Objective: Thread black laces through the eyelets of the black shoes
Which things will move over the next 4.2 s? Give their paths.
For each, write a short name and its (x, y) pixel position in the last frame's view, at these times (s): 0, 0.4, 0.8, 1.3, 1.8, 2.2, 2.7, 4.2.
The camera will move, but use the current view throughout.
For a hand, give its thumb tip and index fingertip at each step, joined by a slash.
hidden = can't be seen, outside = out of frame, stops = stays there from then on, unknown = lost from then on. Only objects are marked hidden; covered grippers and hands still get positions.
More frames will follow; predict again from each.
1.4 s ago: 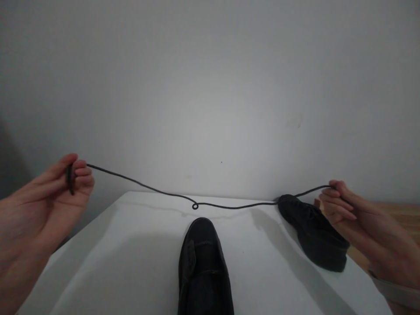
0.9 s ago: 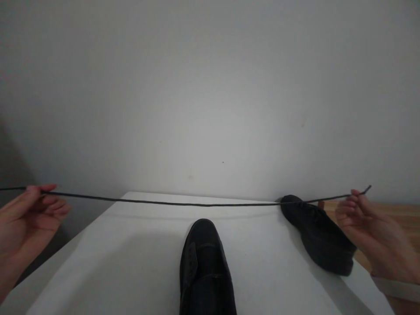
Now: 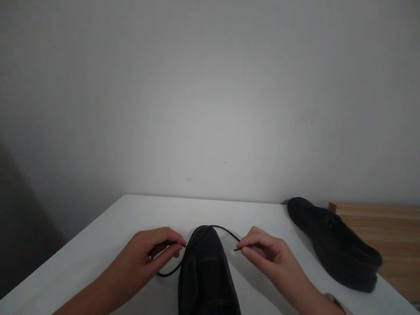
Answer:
left hand: (180, 244)/(184, 247) (176, 266)/(181, 271) (173, 269)/(177, 278) (178, 262)/(186, 274) (183, 262)/(197, 251) (202, 257)/(191, 274) (186, 265)/(189, 269) (209, 205)/(206, 206)
right hand: (241, 245)/(238, 248) (232, 253)/(231, 261) (233, 258)/(226, 260) (232, 259)/(219, 260) (232, 266)/(215, 250) (215, 258)/(218, 266) (228, 255)/(221, 261) (266, 124)/(263, 116)

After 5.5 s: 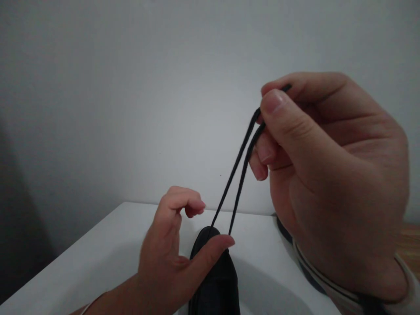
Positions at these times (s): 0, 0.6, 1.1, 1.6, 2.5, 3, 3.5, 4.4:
black shoelace: (214, 222) (249, 216) (226, 255) (215, 254) (218, 254) (222, 253) (223, 253) (223, 257)
left hand: (223, 229)/(208, 206) (264, 171)/(270, 175) (125, 185)/(131, 193) unknown

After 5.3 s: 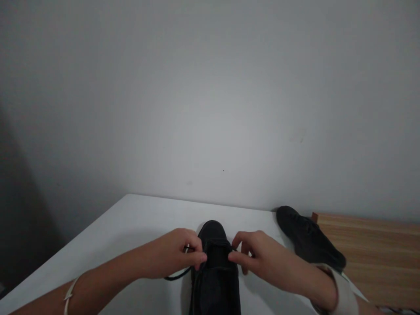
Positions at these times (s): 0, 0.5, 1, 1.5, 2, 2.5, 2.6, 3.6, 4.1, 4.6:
black shoelace: (215, 243) (214, 242) (218, 243) (290, 203) (291, 220) (219, 245) (218, 246) (218, 249) (220, 250) (223, 247)
right hand: (229, 252)/(233, 252) (233, 266)/(243, 277) (238, 252)/(240, 251) (294, 161)/(282, 189) (225, 218)/(219, 223) (275, 211)/(263, 212) (264, 226)/(256, 225) (242, 259)/(234, 262) (243, 267)/(227, 250) (240, 262)/(226, 264)

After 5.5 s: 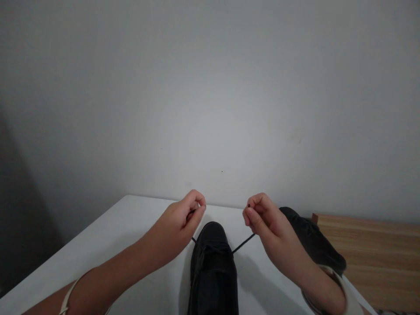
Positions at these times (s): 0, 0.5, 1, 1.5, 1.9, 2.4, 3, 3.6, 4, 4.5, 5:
black shoelace: (216, 249) (216, 249) (216, 248) (225, 256) (224, 237) (216, 252) (217, 255) (218, 254) (219, 254) (220, 253) (225, 251)
left hand: (206, 209)/(204, 214) (206, 253)/(199, 270) (210, 260)/(199, 287) (225, 253)/(223, 279) (222, 246)/(226, 248) (189, 226)/(189, 230) (193, 265)/(197, 274) (198, 266)/(201, 276) (201, 268)/(213, 267) (206, 278)/(212, 283) (220, 236)/(225, 247)
right hand: (245, 209)/(245, 215) (231, 258)/(238, 267) (236, 270)/(245, 277) (229, 252)/(232, 269) (240, 246)/(231, 242) (262, 230)/(256, 227) (244, 267)/(239, 271) (241, 264)/(237, 273) (239, 277)/(226, 266) (237, 270)/(227, 275) (231, 230)/(230, 234)

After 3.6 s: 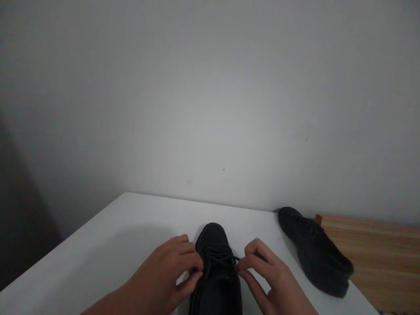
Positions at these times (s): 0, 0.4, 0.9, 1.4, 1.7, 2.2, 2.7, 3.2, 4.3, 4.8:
black shoelace: (219, 257) (220, 258) (221, 256) (227, 258) (218, 269) (222, 260) (226, 259) (229, 249) (219, 261) (220, 263)
left hand: (197, 270)/(200, 281) (201, 272)/(213, 271) (206, 283)/(212, 289) (222, 240)/(227, 252) (224, 242)/(228, 249) (209, 252)/(222, 264) (212, 285)/(222, 299) (232, 268)/(231, 278) (217, 284)/(225, 284) unknown
right hand: (244, 269)/(239, 278) (241, 283)/(227, 271) (239, 276)/(229, 281) (234, 234)/(233, 238) (223, 253)/(217, 253) (230, 250)/(227, 246) (241, 240)/(241, 237) (235, 274)/(231, 274) (223, 272)/(224, 274) (232, 262)/(231, 270)

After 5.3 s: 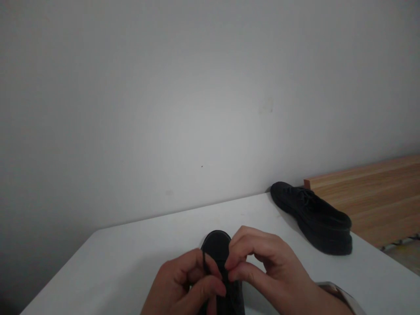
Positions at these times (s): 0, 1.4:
black shoelace: (222, 278) (231, 314)
left hand: (224, 280)/(218, 278) (211, 292)/outside
right hand: (226, 267)/(227, 276) (224, 278)/(215, 286)

